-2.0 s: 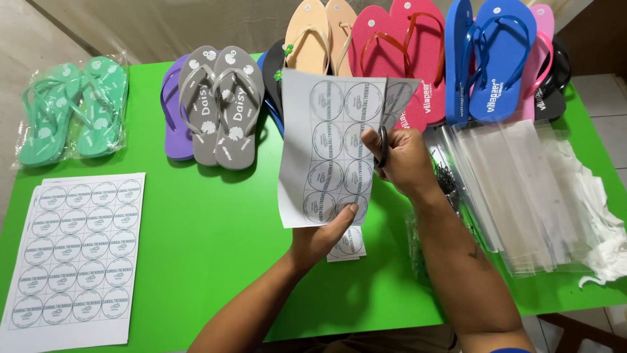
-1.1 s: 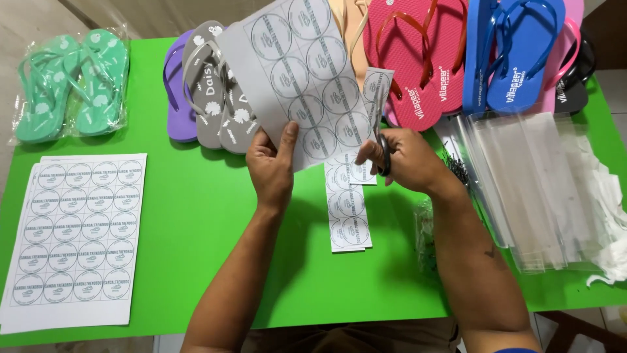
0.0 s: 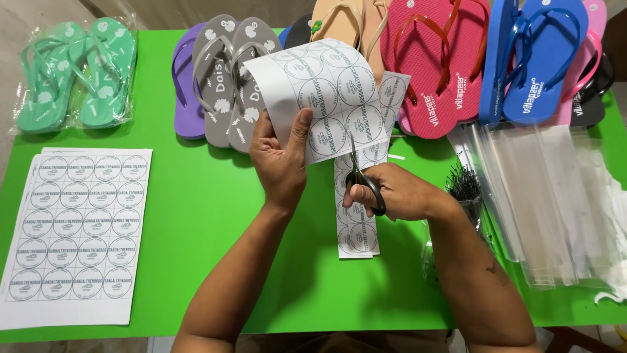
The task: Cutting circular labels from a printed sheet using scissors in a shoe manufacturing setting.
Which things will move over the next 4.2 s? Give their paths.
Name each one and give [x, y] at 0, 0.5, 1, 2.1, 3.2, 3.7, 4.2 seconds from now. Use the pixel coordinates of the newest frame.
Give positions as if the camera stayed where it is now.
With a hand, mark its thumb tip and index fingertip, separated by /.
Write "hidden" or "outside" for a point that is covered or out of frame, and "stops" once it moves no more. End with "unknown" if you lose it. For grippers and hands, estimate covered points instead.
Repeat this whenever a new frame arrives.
printed sheet of circular labels: [318, 98] [318, 99] [317, 99] [315, 98] [322, 106] [321, 106] [327, 110]
left hand: [311, 105]/[301, 109] [311, 107]/[300, 107] [312, 106]/[300, 106] [322, 110]/[296, 102] [329, 115]/[303, 105] [328, 114]/[301, 105] [336, 121]/[309, 107]

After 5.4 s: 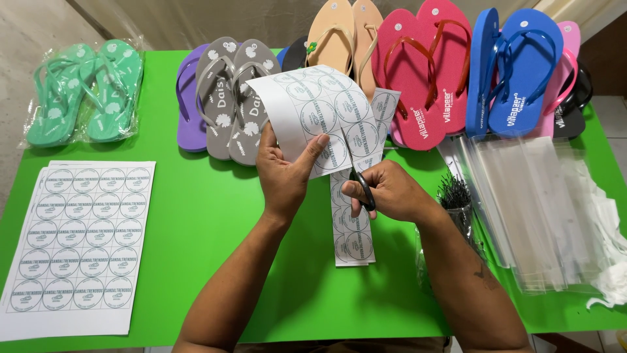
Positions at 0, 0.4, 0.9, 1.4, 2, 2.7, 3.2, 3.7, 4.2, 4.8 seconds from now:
printed sheet of circular labels: [318, 116] [320, 117] [327, 119] [327, 118] [326, 118] [332, 116] [331, 119] [331, 119] [315, 122] [316, 125]
left hand: [333, 133]/[304, 115] [335, 135]/[305, 116] [343, 143]/[316, 123] [340, 142]/[313, 122] [342, 141]/[313, 121] [347, 146]/[320, 123] [345, 145]/[318, 123] [345, 147]/[318, 125] [323, 131]/[297, 123] [330, 137]/[303, 124]
right hand: [340, 187]/[355, 209] [340, 182]/[355, 206] [344, 181]/[357, 206] [343, 180]/[356, 205] [343, 181]/[357, 206] [349, 178]/[361, 205] [348, 176]/[361, 204] [347, 180]/[361, 203] [338, 195]/[356, 209] [341, 192]/[355, 210]

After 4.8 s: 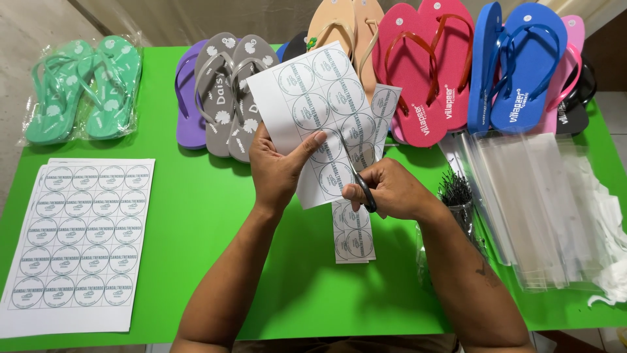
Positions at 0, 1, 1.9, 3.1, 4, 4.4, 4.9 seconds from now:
right hand: [341, 189]/[355, 207] [340, 188]/[356, 206] [348, 185]/[365, 202] [343, 184]/[359, 203] [337, 193]/[357, 209] [343, 189]/[369, 205] [343, 188]/[372, 204]

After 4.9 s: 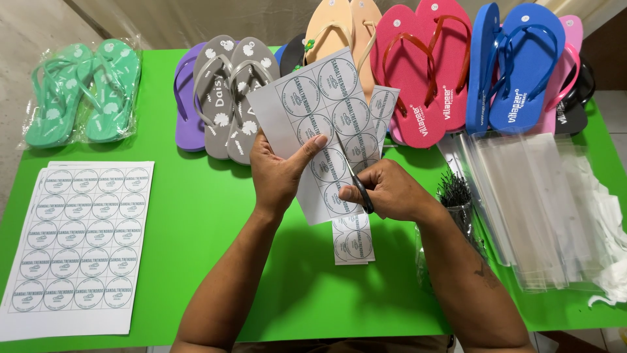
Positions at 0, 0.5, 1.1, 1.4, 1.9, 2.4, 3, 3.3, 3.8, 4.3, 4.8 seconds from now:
printed sheet of circular labels: [317, 132] [317, 132] [317, 133] [317, 133] [324, 139] [324, 140] [323, 140] [322, 140] [319, 151] [329, 156] [327, 154]

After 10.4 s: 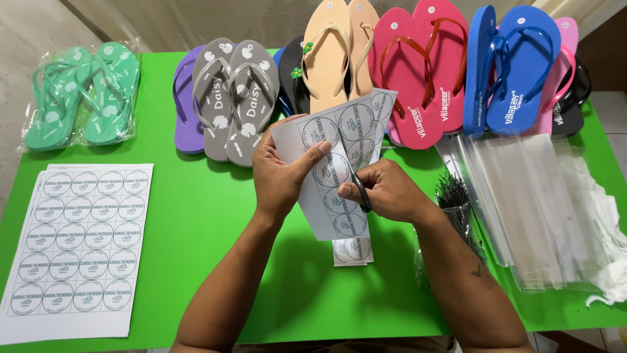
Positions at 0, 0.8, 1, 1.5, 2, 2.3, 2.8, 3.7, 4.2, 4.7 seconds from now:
printed sheet of circular labels: [329, 166] [329, 166] [328, 166] [329, 167] [335, 169] [335, 169] [335, 172] [333, 172] [341, 175] [341, 173]
left hand: [328, 145]/[304, 117] [329, 145]/[305, 118] [329, 144]/[305, 119] [329, 146]/[307, 119] [336, 151]/[313, 120] [335, 151]/[312, 120] [335, 150]/[312, 122] [336, 150]/[311, 121] [343, 158]/[321, 125] [343, 158]/[321, 124]
right hand: [336, 189]/[365, 205] [336, 189]/[367, 205] [335, 189]/[368, 205] [334, 189]/[369, 205] [341, 186]/[372, 202] [341, 185]/[371, 201] [341, 182]/[371, 199] [338, 184]/[373, 200] [343, 182]/[373, 199] [347, 178]/[375, 196]

